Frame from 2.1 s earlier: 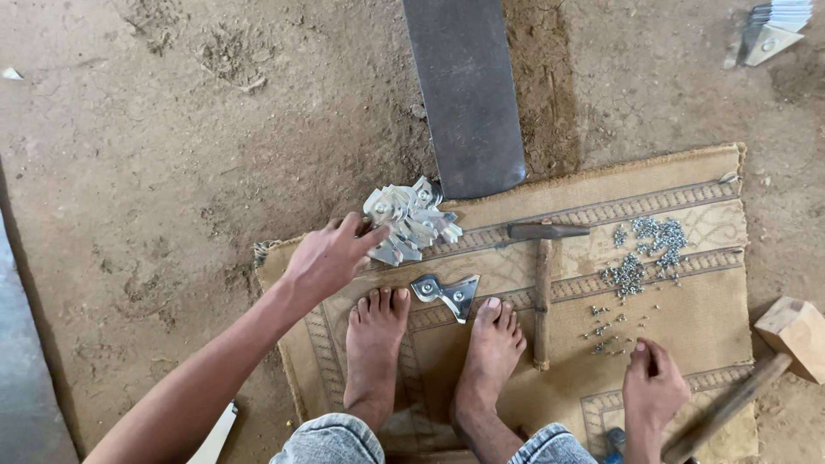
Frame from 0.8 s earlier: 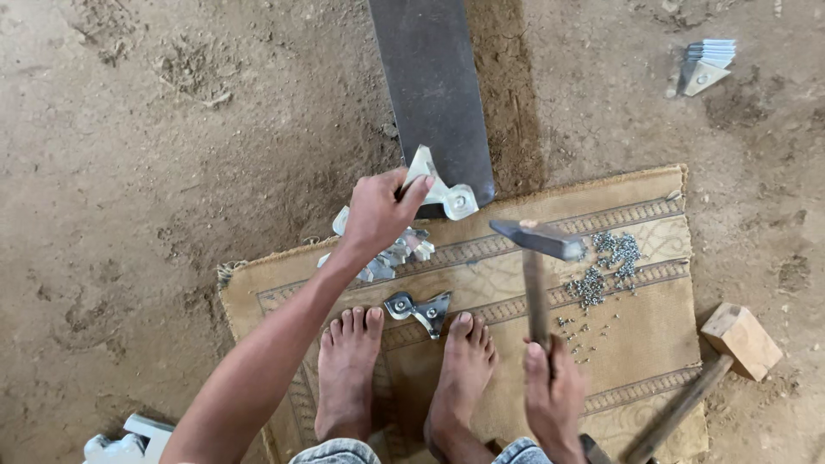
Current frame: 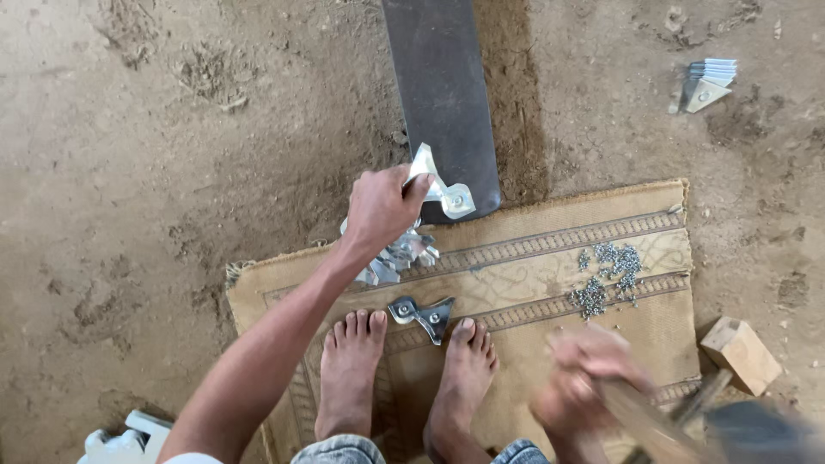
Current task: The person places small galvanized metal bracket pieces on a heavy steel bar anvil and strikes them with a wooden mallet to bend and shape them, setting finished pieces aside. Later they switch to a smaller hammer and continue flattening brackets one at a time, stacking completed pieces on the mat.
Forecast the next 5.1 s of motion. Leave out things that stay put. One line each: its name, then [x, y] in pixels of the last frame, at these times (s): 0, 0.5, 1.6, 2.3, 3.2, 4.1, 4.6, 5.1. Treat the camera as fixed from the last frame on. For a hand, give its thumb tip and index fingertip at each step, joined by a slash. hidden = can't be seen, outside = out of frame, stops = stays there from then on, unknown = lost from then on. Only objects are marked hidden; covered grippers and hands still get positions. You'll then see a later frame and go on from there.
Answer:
small steel hammer with wooden handle: [677, 436] [493, 284] [493, 284] [493, 284] [522, 291] [569, 301] [538, 272] [533, 306]
galvanized metal bracket: [437, 187] [421, 163] [454, 199] [456, 203] [458, 199] [460, 202] [459, 204] [423, 320]
left hand: [428, 179]/[419, 187] [420, 186]/[409, 186] [419, 186]/[408, 200] [424, 186]/[409, 199] [425, 185]/[414, 197] [431, 186]/[416, 201] [429, 194]/[415, 205] [383, 302]/[370, 309]
right hand: [592, 375]/[607, 361] [579, 293]/[577, 292] [598, 285]/[599, 287] [570, 282]/[573, 282] [538, 363]/[534, 355] [574, 350]/[591, 339] [529, 317]/[526, 319] [580, 312]/[586, 312]

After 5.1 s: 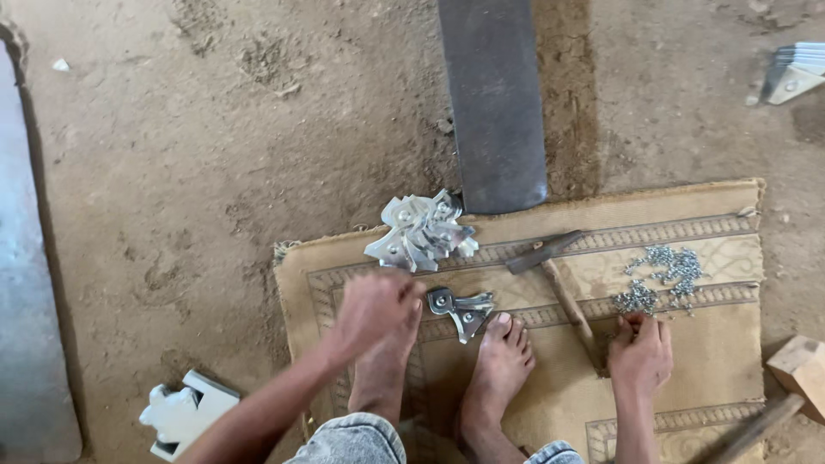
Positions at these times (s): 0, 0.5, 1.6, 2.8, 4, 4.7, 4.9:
small steel hammer with wooden handle: [563, 289] [563, 289] [563, 289] [629, 331] [564, 255] [541, 286] [541, 286]
galvanized metal bracket: hidden [382, 239] [437, 158] [486, 179] [486, 159] [480, 167] [493, 179]
left hand: [418, 291]/[405, 297] [365, 251]/[364, 234] [406, 161]/[411, 180] [467, 174]/[451, 188] [472, 153]/[453, 146] [451, 178]/[438, 186] [466, 175]/[457, 187]
right hand: [626, 318]/[633, 319] [653, 333]/[654, 333] [498, 204]/[500, 198] [594, 364]/[588, 353] [553, 304]/[565, 295] [611, 300]/[616, 300] [625, 308]/[636, 308]

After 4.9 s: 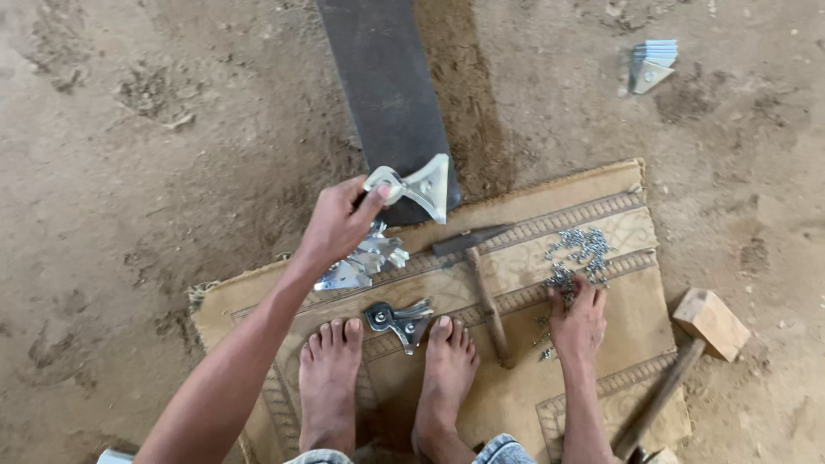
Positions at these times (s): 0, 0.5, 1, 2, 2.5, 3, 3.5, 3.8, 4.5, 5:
small steel hammer with wooden handle: [482, 281] [482, 281] [482, 281] [482, 245] [529, 276] [498, 280] [498, 280] [498, 280] [500, 279] [483, 257]
galvanized metal bracket: [415, 187] [418, 213] [417, 187] [418, 199] [421, 198] [399, 329] stops
galvanized metal bracket: hidden hidden hidden hidden hidden hidden [323, 251] [272, 224] [411, 186] [410, 184]
left hand: [387, 187]/[382, 199] [387, 205]/[369, 211] [375, 176]/[372, 197] [393, 183]/[378, 190] [399, 181]/[385, 187] [394, 329]/[378, 330] [324, 286]/[319, 236] [253, 235]/[252, 236] [393, 185]/[379, 199] [397, 182]/[378, 199]
right hand: [556, 289]/[566, 287] [574, 304]/[579, 305] [463, 260]/[462, 253] [496, 306]/[510, 297] [496, 297]/[498, 297] [558, 290]/[574, 285] [587, 318]/[601, 310] [539, 297]/[538, 289] [518, 325]/[525, 321] [501, 324]/[508, 317]

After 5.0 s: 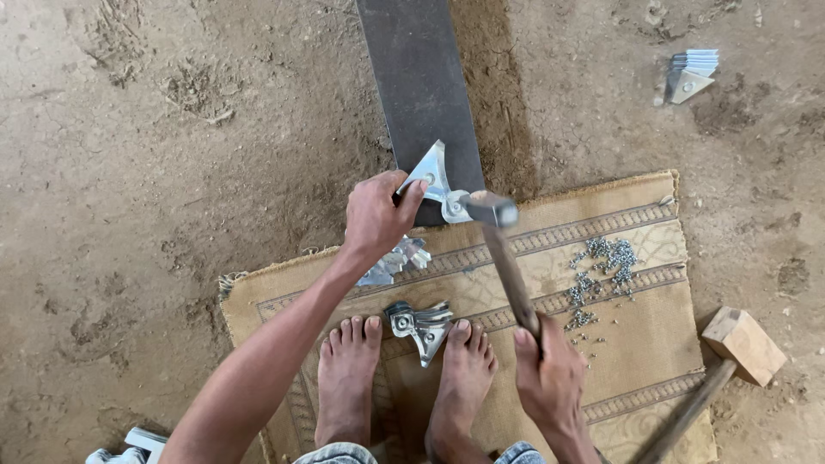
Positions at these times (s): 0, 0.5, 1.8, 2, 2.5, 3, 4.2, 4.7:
small steel hammer with wooden handle: [505, 262] [513, 261] [515, 293] [515, 293] [525, 296] [541, 284] [507, 284] [508, 284]
galvanized metal bracket: [436, 186] [429, 174] [445, 212] [436, 188] [449, 211] [451, 211] [438, 319] [419, 329]
left hand: [423, 183]/[403, 199] [416, 172]/[401, 178] [423, 194]/[407, 199] [407, 182]/[404, 201] [428, 193]/[412, 200] [430, 192]/[413, 199] [426, 291]/[409, 293] [360, 290]/[356, 243]
right hand: [520, 330]/[528, 324] [516, 301]/[530, 300] [544, 272]/[548, 263] [456, 226]/[460, 224] [533, 360]/[535, 352] [553, 360]/[561, 350] [521, 333]/[530, 337] [573, 321]/[577, 322]

